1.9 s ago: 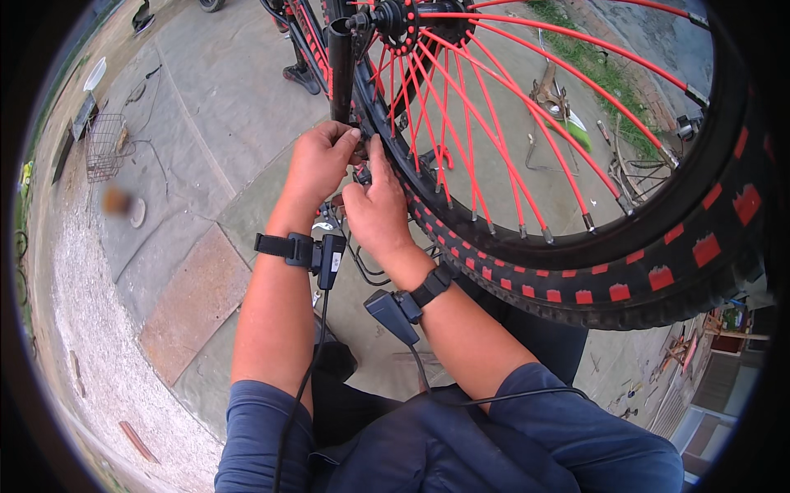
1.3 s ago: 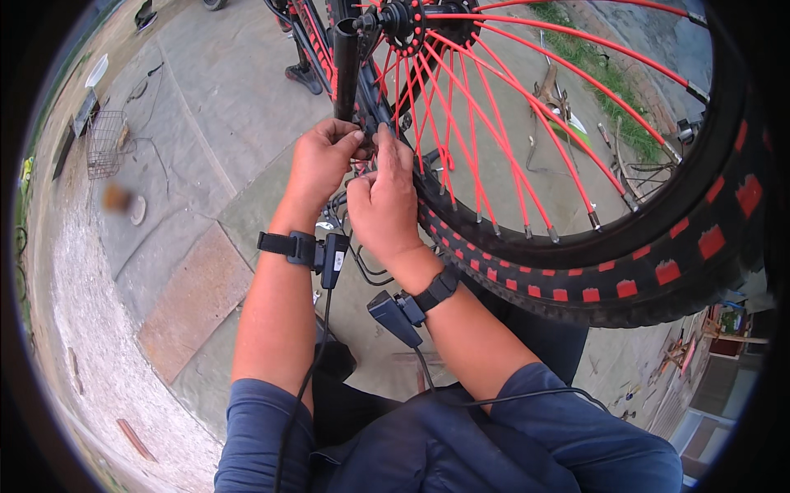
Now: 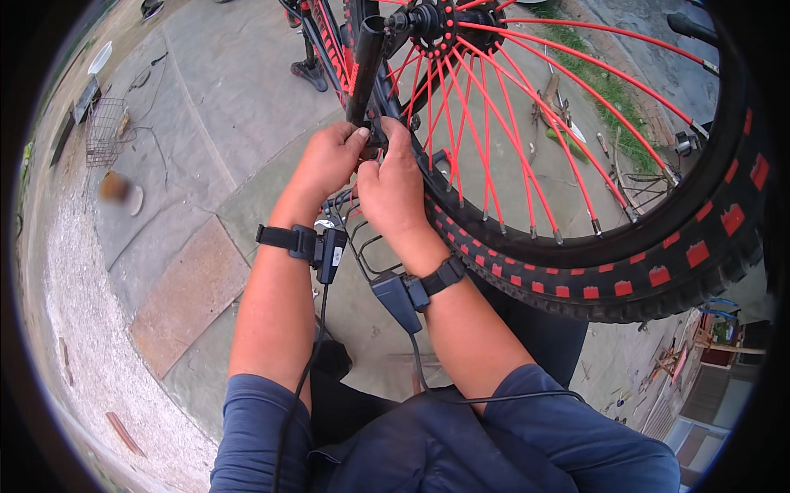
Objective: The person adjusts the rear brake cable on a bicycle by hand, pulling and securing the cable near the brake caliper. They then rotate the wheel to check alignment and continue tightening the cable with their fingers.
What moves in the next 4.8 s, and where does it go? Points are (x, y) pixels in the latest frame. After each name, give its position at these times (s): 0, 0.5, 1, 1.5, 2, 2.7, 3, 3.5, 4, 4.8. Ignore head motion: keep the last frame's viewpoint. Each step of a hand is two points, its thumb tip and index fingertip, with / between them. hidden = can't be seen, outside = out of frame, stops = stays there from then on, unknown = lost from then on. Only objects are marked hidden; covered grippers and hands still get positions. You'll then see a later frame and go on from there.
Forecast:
right hand: (373, 160)/(386, 119) (372, 160)/(385, 120) (372, 161)/(385, 121) (371, 160)/(385, 122) (370, 160)/(384, 122) (372, 159)/(385, 122) (371, 159)/(385, 123) (380, 236)/(372, 193) (467, 284)/(459, 259) (465, 238)/(460, 181)

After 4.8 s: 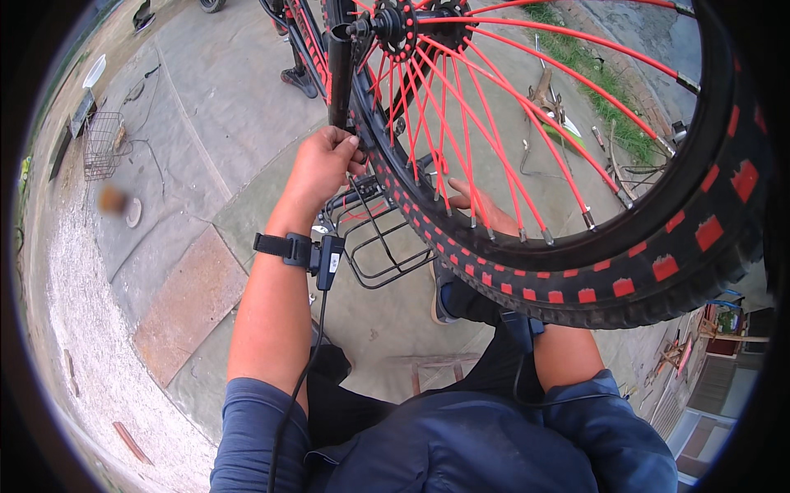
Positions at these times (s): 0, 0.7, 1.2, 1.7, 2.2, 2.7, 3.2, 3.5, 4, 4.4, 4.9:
left hand: (355, 138)/(357, 145) (353, 137)/(356, 145) (353, 138)/(356, 146) (360, 143)/(356, 134) (371, 149)/(359, 127) (369, 151)/(357, 125) (348, 140)/(353, 150) stops
right hand: (454, 240)/(448, 183) (443, 265)/(437, 193) (443, 270)/(437, 194) (440, 270)/(431, 191) (439, 269)/(436, 188) (439, 272)/(433, 188) (439, 265)/(432, 191) (441, 267)/(434, 190) (442, 263)/(436, 193) (439, 267)/(437, 189) (441, 271)/(432, 192)

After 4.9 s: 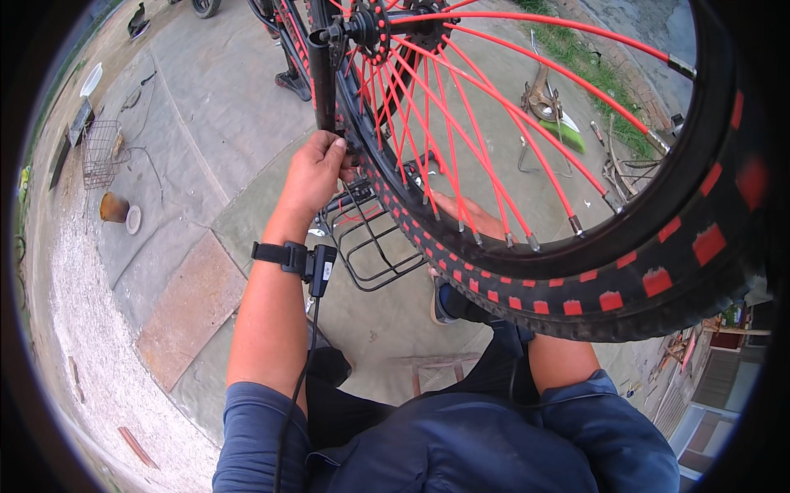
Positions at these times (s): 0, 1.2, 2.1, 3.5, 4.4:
right hand: (435, 272)/(424, 193) (447, 277)/(429, 206) (441, 277)/(423, 205) (438, 272)/(420, 215) (455, 268)/(443, 221)

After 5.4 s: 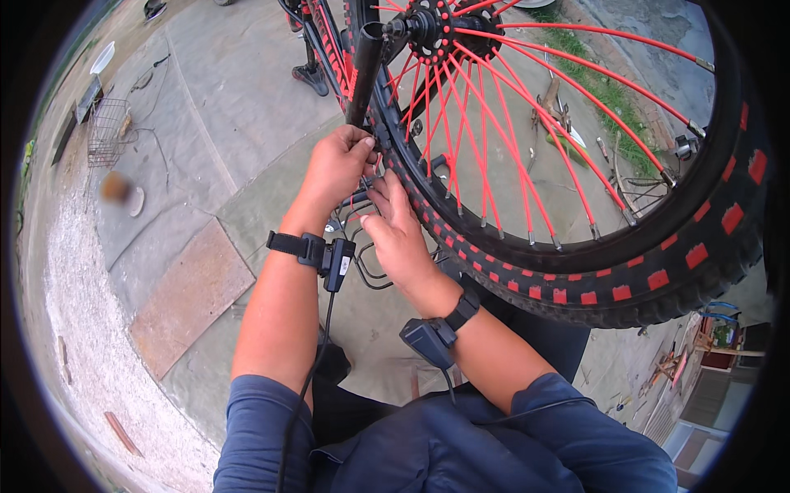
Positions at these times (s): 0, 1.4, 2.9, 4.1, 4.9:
left hand: (371, 138)/(372, 143) (368, 136)/(368, 151) (388, 144)/(377, 124) stops
right hand: (369, 218)/(386, 166) (383, 175)/(374, 136) (417, 261)/(407, 239) (447, 281)/(461, 230) (447, 281)/(463, 231)

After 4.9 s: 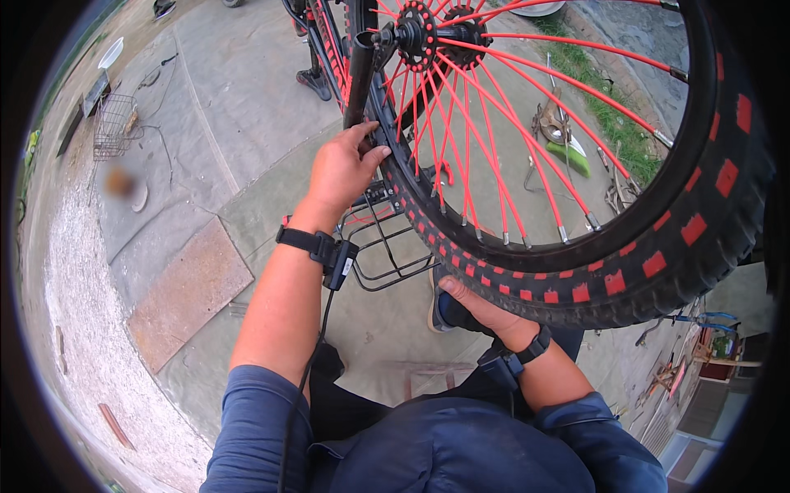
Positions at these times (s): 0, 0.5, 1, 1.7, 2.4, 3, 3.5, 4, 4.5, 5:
bicycle wheel with red spokes: (481, 80) (480, 82) (487, 82) (486, 81) (489, 98) stops
black brake pad: hidden hidden hidden (317, 270) (317, 270) (317, 270) (317, 270) (323, 275) (333, 287) (335, 298)
left hand: (385, 153)/(374, 128) (382, 152)/(372, 127) (345, 156)/(334, 132) (244, 218)/(238, 204) (209, 213)/(209, 202) (194, 233)/(196, 229) (267, 278)/(264, 274) (281, 294)/(279, 291) (290, 286)/(290, 280) (323, 273)/(324, 271)
right hand: (438, 283)/(455, 235) (471, 310)/(479, 243) (449, 294)/(463, 245) (437, 281)/(446, 245) (417, 306)/(417, 286) (329, 323)/(322, 301) (332, 295)/(328, 278) (337, 295)/(332, 282) (341, 306)/(340, 296) (344, 310)/(342, 308)

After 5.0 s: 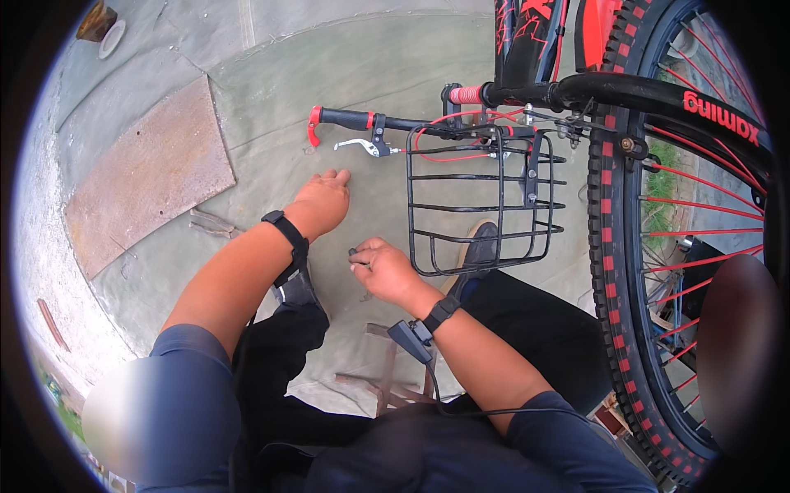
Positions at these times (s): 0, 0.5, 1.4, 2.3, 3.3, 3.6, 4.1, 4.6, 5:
black brake pad: (354, 254) (354, 268) (430, 392) (671, 269) (628, 149) (629, 145) (630, 145) (635, 155) (633, 156)
left hand: (336, 198)/(336, 195) (306, 210)/(307, 204) (314, 223)/(303, 208) (450, 458)/(441, 442) (235, 358)/(195, 324) (240, 366)/(199, 333) (231, 363)/(204, 334) (213, 352)/(186, 321) (244, 379)/(212, 351)
right hand: (356, 266)/(353, 259) (342, 282)/(342, 271) (416, 389)/(395, 366) (679, 283)/(684, 255) (638, 157)/(627, 140) (638, 149)/(627, 138) (641, 146)/(629, 138) (647, 151)/(637, 151) (645, 149)/(632, 153)

